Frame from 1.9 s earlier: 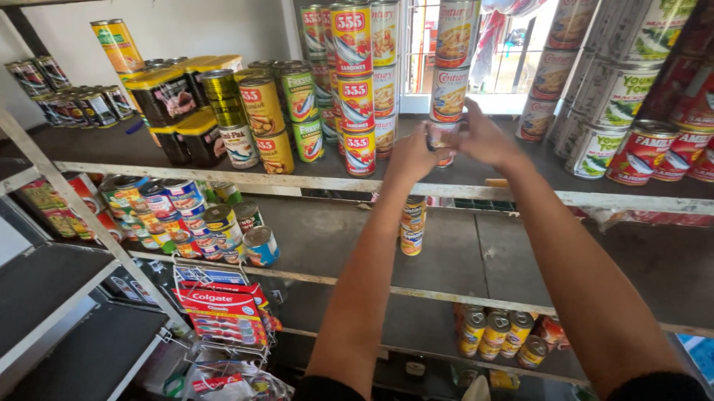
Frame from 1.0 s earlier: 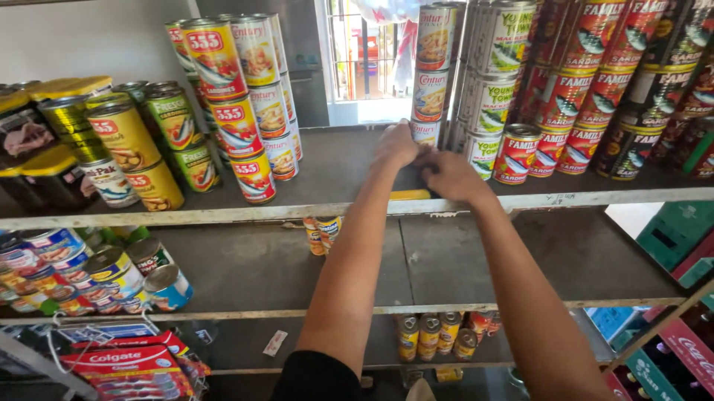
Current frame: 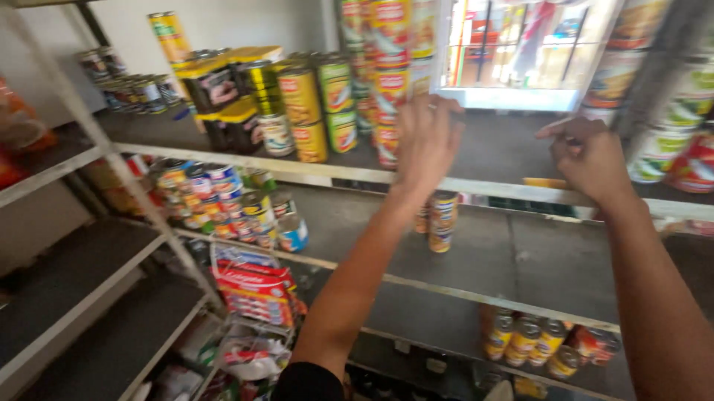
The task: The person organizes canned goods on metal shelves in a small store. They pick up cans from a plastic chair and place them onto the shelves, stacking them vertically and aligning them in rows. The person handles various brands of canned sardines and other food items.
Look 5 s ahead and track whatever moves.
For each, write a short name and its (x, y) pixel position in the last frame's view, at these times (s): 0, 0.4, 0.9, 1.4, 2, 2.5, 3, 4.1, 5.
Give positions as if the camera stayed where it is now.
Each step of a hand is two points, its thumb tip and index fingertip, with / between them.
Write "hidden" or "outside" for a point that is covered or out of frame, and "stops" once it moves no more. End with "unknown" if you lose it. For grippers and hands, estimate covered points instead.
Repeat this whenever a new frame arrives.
Century tuna can stack with yellow top can: (422, 76) (422, 76) (421, 86) (489, 91) (605, 92) (622, 93) (621, 96) (599, 111) (599, 111)
stack of three Century tuna cans: (425, 79) (425, 79) (425, 79) (425, 79) (425, 79) (425, 79) (425, 79) (422, 83) (497, 91)
left hand: (464, 133)/(464, 111) (415, 138)/(391, 95) (401, 142)/(374, 95) (492, 132)/(470, 102) (590, 138)/(561, 109) (608, 135)/(566, 105) (602, 134)/(557, 112) (437, 159)/(432, 139) (453, 156)/(429, 129)
right hand: (556, 147)/(539, 137) (428, 142)/(449, 105) (414, 137)/(441, 117) (477, 155)/(478, 132) (571, 170)/(575, 166) (586, 171)/(589, 165) (585, 170)/(586, 166) (415, 119)/(434, 102) (480, 142)/(497, 124)

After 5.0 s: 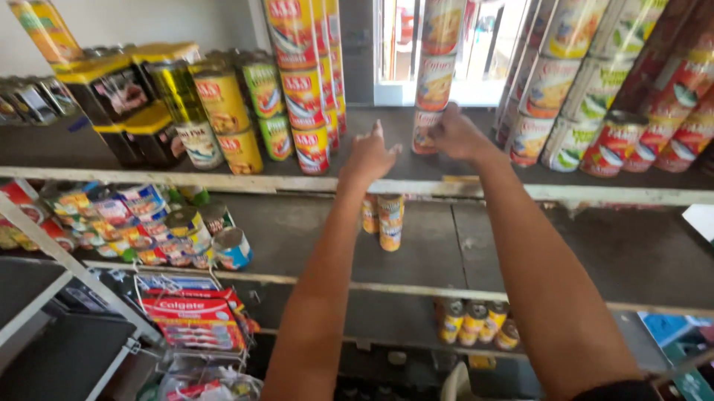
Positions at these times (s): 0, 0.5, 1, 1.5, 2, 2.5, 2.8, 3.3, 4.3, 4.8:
stack of three Century tuna cans: (435, 82) (460, 94) (480, 76) (487, 71) (492, 75) stops
stack of three red 555 sardine cans: (303, 98) (303, 98) (303, 98) (303, 98) (303, 98) (303, 98) (304, 105) (363, 107) (455, 78) (461, 72)
left hand: (397, 152)/(370, 124) (449, 153)/(444, 120) (455, 123)/(454, 107) (475, 127)/(461, 102) (466, 123)/(450, 106) (334, 130)/(316, 101) (328, 148)/(284, 111) (382, 152)/(351, 121) (463, 120)/(431, 93) (471, 119)/(438, 92)
right hand: (423, 136)/(436, 116) (448, 151)/(471, 134) (458, 155)/(454, 149) (455, 150)/(450, 137) (468, 157)/(457, 140) (426, 144)/(408, 127) (337, 168)/(321, 119) (397, 161)/(394, 146) (449, 155)/(438, 148) (443, 154)/(441, 137)

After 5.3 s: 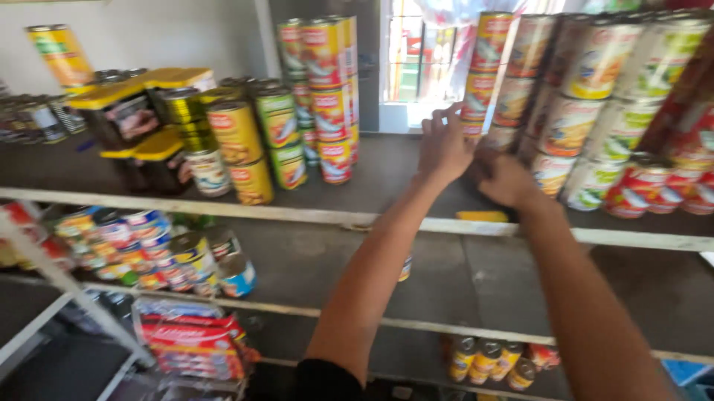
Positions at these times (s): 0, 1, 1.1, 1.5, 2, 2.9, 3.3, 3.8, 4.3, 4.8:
stack of three red 555 sardine cans: (330, 114) (335, 110) (340, 110) (400, 108) (468, 100) (477, 100) (472, 97) (456, 98) stops
stack of three red 555 sardine cans: (351, 102) (351, 102) (351, 102) (351, 102) (351, 102) (351, 102) (351, 102) (351, 102) (351, 97) (407, 109)
left hand: (473, 141)/(455, 104) (348, 169)/(326, 145) (346, 167)/(320, 134) (397, 161)/(384, 129) (464, 154)/(443, 127) (477, 147)/(447, 128) (458, 158)/(436, 129) (358, 170)/(345, 149) (343, 154)/(329, 137) (405, 176)/(387, 137)
right hand: (478, 169)/(472, 149) (337, 150)/(352, 124) (342, 152)/(359, 124) (394, 156)/(413, 139) (474, 173)/(469, 165) (483, 161)/(483, 158) (488, 146)/(484, 136) (355, 128)/(375, 87) (339, 137)/(359, 116) (391, 160)/(418, 135)

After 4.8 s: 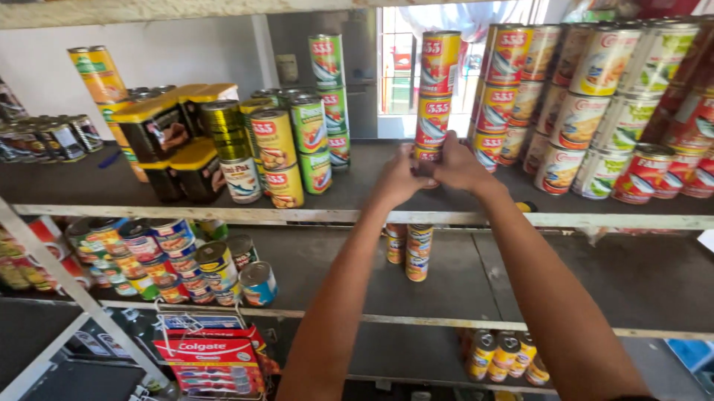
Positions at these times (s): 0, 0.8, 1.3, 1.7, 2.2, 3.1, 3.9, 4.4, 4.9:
stack of three red 555 sardine cans: (433, 119) (511, 114) (514, 111) (526, 114) stops
stack of three green 555 sardine cans: (334, 110) (334, 110) (334, 110) (334, 110) (351, 110) (415, 110) (458, 98) (464, 95) (477, 84)
left hand: (437, 181)/(415, 145) (493, 169)/(467, 131) (482, 177)/(445, 129) (395, 179)/(378, 160) (385, 185)/(374, 163) (420, 160)/(402, 139) (458, 150)/(437, 130) (451, 149)/(428, 123) (362, 176)/(363, 149)
right hand: (421, 167)/(444, 143) (488, 160)/(530, 125) (498, 153)/(538, 103) (398, 143)/(405, 108) (352, 148)/(349, 121) (418, 161)/(425, 149) (432, 182)/(424, 170) (443, 184)/(430, 173) (392, 165)/(390, 139)

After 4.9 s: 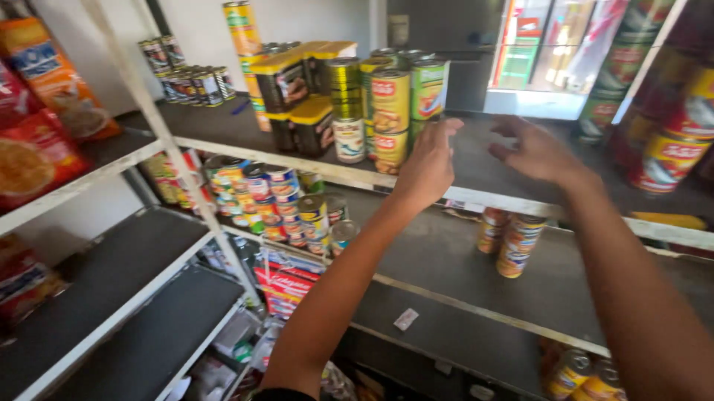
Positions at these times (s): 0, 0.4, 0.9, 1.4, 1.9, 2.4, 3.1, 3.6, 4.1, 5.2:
stack of two green Fresca sardine cans: (427, 111) (433, 112) (529, 117) (589, 110) (606, 109) (614, 103) (614, 103) (614, 103) (614, 103) hidden
stack of two green Fresca sardine cans: hidden hidden (418, 99) (418, 99) (418, 99) (418, 99) (418, 100) (475, 108) (555, 123) (627, 121)
left hand: (454, 155)/(462, 125) (437, 185)/(440, 123) (511, 154)/(493, 110) (570, 147)/(558, 118) (583, 145)/(573, 114) (497, 145)/(513, 123) (431, 166)/(440, 162) (454, 156)/(457, 137) (545, 160)/(530, 129) (483, 144)/(460, 105)
right hand: (491, 148)/(494, 118) (435, 148)/(444, 119) (516, 152)/(539, 131) (569, 171)/(564, 156) (560, 176)/(555, 166) (575, 168)/(552, 150) (414, 128)/(430, 105) (470, 137)/(476, 120) (551, 161)/(565, 137) (497, 135)/(495, 124)

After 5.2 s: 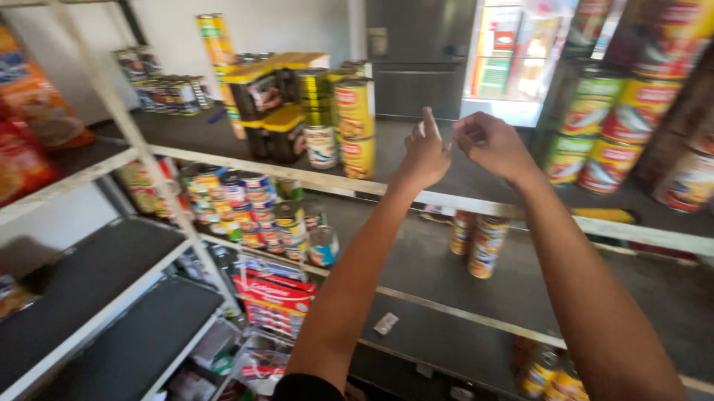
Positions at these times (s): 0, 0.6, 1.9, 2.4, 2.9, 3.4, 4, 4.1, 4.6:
stack of two green Fresca sardine cans: hidden (358, 96) (513, 122) (532, 117) (539, 114) stops
stack of two yellow 555 Spanish sardine cans: (356, 131) (356, 131) (356, 131) (356, 131) (356, 131) (362, 127) (437, 125) (457, 122) (494, 109)
left hand: (450, 149)/(428, 112) (421, 146)/(375, 118) (506, 156)/(486, 125) (515, 147)/(507, 124) (513, 152)/(503, 124) (361, 154)/(337, 127) (441, 159)/(419, 136) (460, 156)/(439, 136) (501, 144)/(471, 118)
right hand: (462, 140)/(460, 130) (370, 124)/(367, 95) (509, 158)/(525, 161) (515, 175)/(511, 165) (526, 172)/(518, 162) (384, 160)/(384, 128) (462, 175)/(454, 168) (478, 178)/(459, 168) (478, 179)/(463, 161)

